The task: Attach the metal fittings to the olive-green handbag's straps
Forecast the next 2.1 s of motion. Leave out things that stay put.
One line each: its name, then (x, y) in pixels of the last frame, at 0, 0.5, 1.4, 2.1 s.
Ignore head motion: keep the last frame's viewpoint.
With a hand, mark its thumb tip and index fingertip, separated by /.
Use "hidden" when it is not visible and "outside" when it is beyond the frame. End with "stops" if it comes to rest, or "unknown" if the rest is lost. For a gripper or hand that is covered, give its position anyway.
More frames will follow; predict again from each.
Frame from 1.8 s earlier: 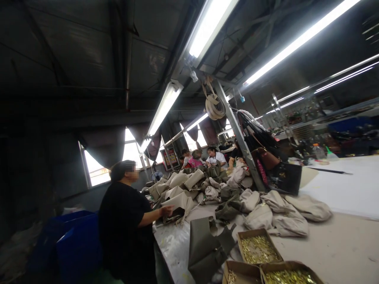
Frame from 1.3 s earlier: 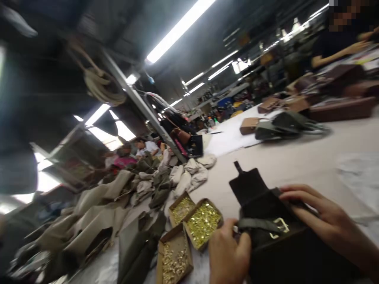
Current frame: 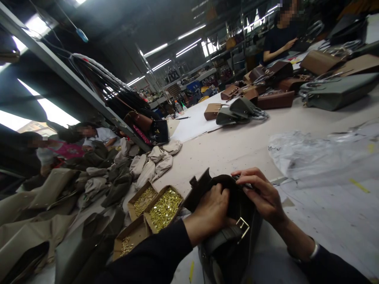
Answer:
olive-green handbag: (228, 237) (230, 235) (234, 225) (234, 221)
left hand: (237, 226)/(230, 196) (241, 203)/(239, 198) (217, 206)/(230, 193) (233, 191)/(232, 203)
right hand: (247, 187)/(239, 186) (249, 184)/(242, 182) (243, 186)/(234, 186) (238, 184)/(234, 188)

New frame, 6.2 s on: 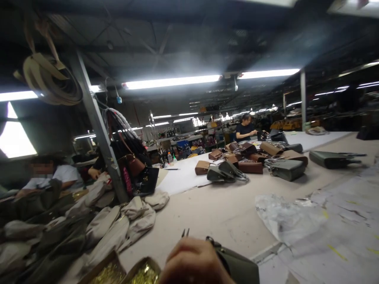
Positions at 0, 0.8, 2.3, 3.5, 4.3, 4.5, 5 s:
olive-green handbag: (234, 267) outside outside outside outside outside outside
left hand: (204, 242)/(209, 248) (206, 252)/(207, 253) (208, 258)/(212, 255) (209, 258)/(213, 255) (213, 263)/(215, 262) (208, 258)/(209, 261) (201, 256)/(204, 262)
right hand: outside (212, 248)/(213, 250) (214, 254)/(214, 257) (215, 254)/(216, 257) (217, 252)/(217, 255) (215, 273)/(213, 254) outside/(209, 269)

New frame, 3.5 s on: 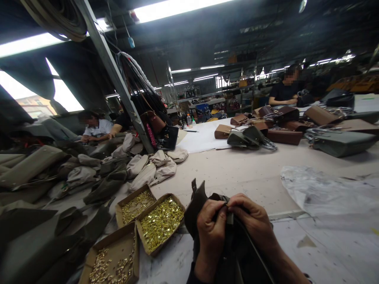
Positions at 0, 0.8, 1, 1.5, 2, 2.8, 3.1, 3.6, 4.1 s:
olive-green handbag: (234, 248) (236, 250) (234, 254) (237, 261) (255, 271) (254, 278) (250, 269) (252, 258) (259, 251)
left hand: (223, 209)/(227, 208) (228, 214)/(230, 214) (223, 209)/(224, 211) (216, 206)/(218, 210) (242, 237)/(242, 237) (241, 224)/(241, 223) (246, 221)/(247, 224) (249, 211)/(244, 211) (247, 212)/(245, 212)
right hand: (230, 207)/(231, 210) (233, 207)/(233, 210) (229, 223)/(230, 209) (255, 238)/(223, 218) (271, 212)/(261, 209) (264, 209)/(253, 194) (252, 198)/(247, 194) (253, 199)/(245, 195) (257, 200)/(248, 196)

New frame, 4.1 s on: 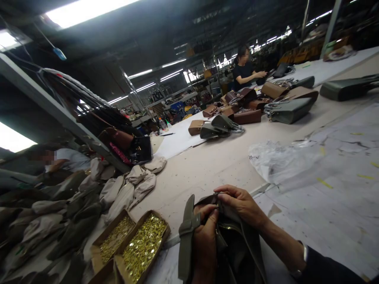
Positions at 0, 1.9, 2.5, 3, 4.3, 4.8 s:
right hand: (219, 196)/(215, 193) (219, 200)/(215, 195) (220, 200)/(216, 194) (220, 201)/(217, 196) (222, 205)/(219, 197) (222, 204)/(223, 199)

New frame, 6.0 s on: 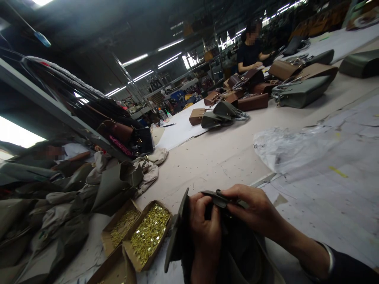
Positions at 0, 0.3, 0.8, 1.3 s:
left hand: (213, 203)/(213, 202) (210, 205)/(210, 195) (215, 204)/(222, 194) (216, 208)/(219, 200)

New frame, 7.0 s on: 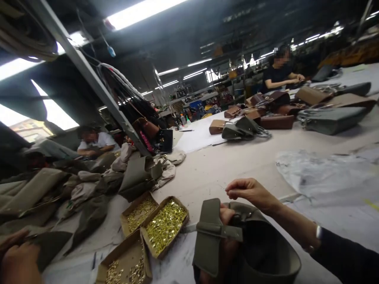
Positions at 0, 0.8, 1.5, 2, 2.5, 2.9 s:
olive-green handbag: (246, 246) (255, 233) (258, 237) stops
left hand: (237, 223)/(235, 215) (245, 228)/(248, 215) (244, 227)/(249, 214) unknown
right hand: (227, 195)/(227, 193) (248, 204)/(249, 212) (251, 206)/(251, 214) (253, 206)/(253, 216) (254, 208)/(253, 217) (252, 209)/(252, 216)

